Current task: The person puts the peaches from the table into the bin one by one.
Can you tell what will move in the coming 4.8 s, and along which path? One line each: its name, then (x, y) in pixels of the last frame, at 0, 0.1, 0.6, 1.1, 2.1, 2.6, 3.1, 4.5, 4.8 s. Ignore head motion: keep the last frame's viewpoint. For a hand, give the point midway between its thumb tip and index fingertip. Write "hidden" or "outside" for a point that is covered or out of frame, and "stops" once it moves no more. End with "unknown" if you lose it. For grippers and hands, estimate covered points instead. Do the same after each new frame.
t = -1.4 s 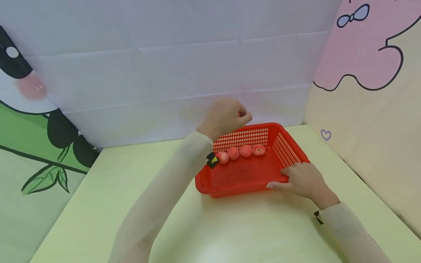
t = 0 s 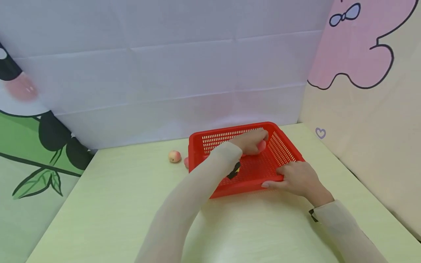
pink peach: (261, 145) (262, 148) (261, 152) (261, 159) (263, 157) stops
left hand: (258, 147) (258, 149) (258, 153) (258, 159) (260, 158) (252, 150) (223, 115) (180, 159) (187, 167)

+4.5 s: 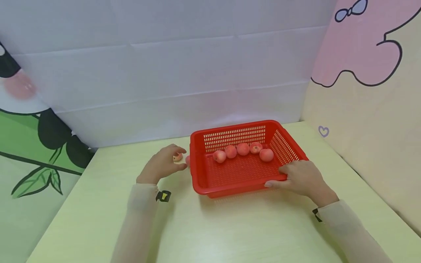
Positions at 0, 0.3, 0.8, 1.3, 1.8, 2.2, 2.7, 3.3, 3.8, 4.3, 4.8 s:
pink peach: hidden hidden hidden hidden (182, 164) (176, 160) hidden hidden hidden (191, 129) (215, 132)
left hand: (181, 158) (188, 166) (198, 170) (197, 170) (182, 167) (178, 163) (170, 159) (170, 157) (172, 150) (187, 132) (213, 124)

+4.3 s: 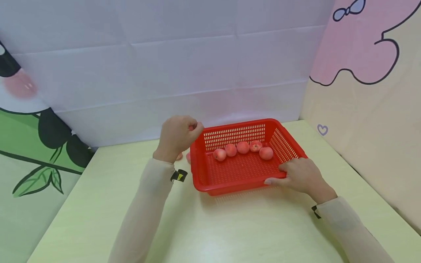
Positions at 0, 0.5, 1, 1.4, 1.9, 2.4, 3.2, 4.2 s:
pink peach: (191, 128) (215, 130) (234, 132) (247, 133) (246, 141) (247, 148) (250, 158) (252, 155)
left hand: (188, 130) (213, 123) (234, 130) (245, 138) (242, 139) (245, 149) (249, 155) (250, 154)

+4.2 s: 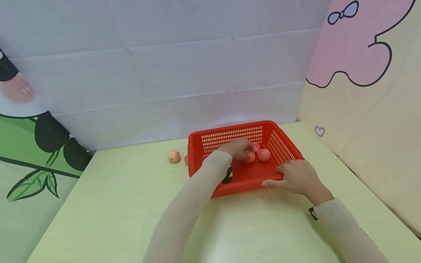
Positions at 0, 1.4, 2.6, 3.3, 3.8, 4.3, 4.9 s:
left hand: (248, 155) (174, 90) (181, 148) (194, 160) unknown

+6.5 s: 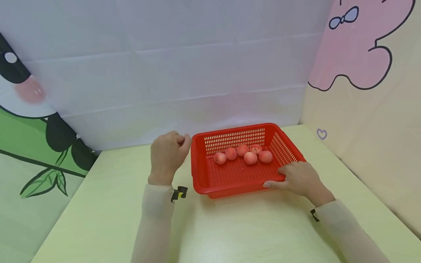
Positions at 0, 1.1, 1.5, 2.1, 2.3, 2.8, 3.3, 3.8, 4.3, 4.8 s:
pink peach: hidden hidden (234, 142) (236, 151) (237, 153) (237, 156) (237, 157) (238, 159) stops
left hand: (177, 144) (219, 135) (232, 146) (233, 154) (234, 157) (235, 159) (235, 161) (237, 160) stops

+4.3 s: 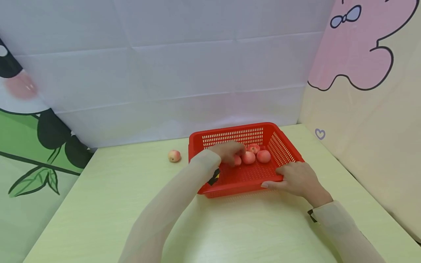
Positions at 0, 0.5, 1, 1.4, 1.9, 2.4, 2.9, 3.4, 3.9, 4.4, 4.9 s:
left hand: (237, 162) (238, 161) (237, 160) (234, 134) (201, 103) (178, 123) (176, 146) (178, 156) (180, 162) (179, 165) (175, 168)

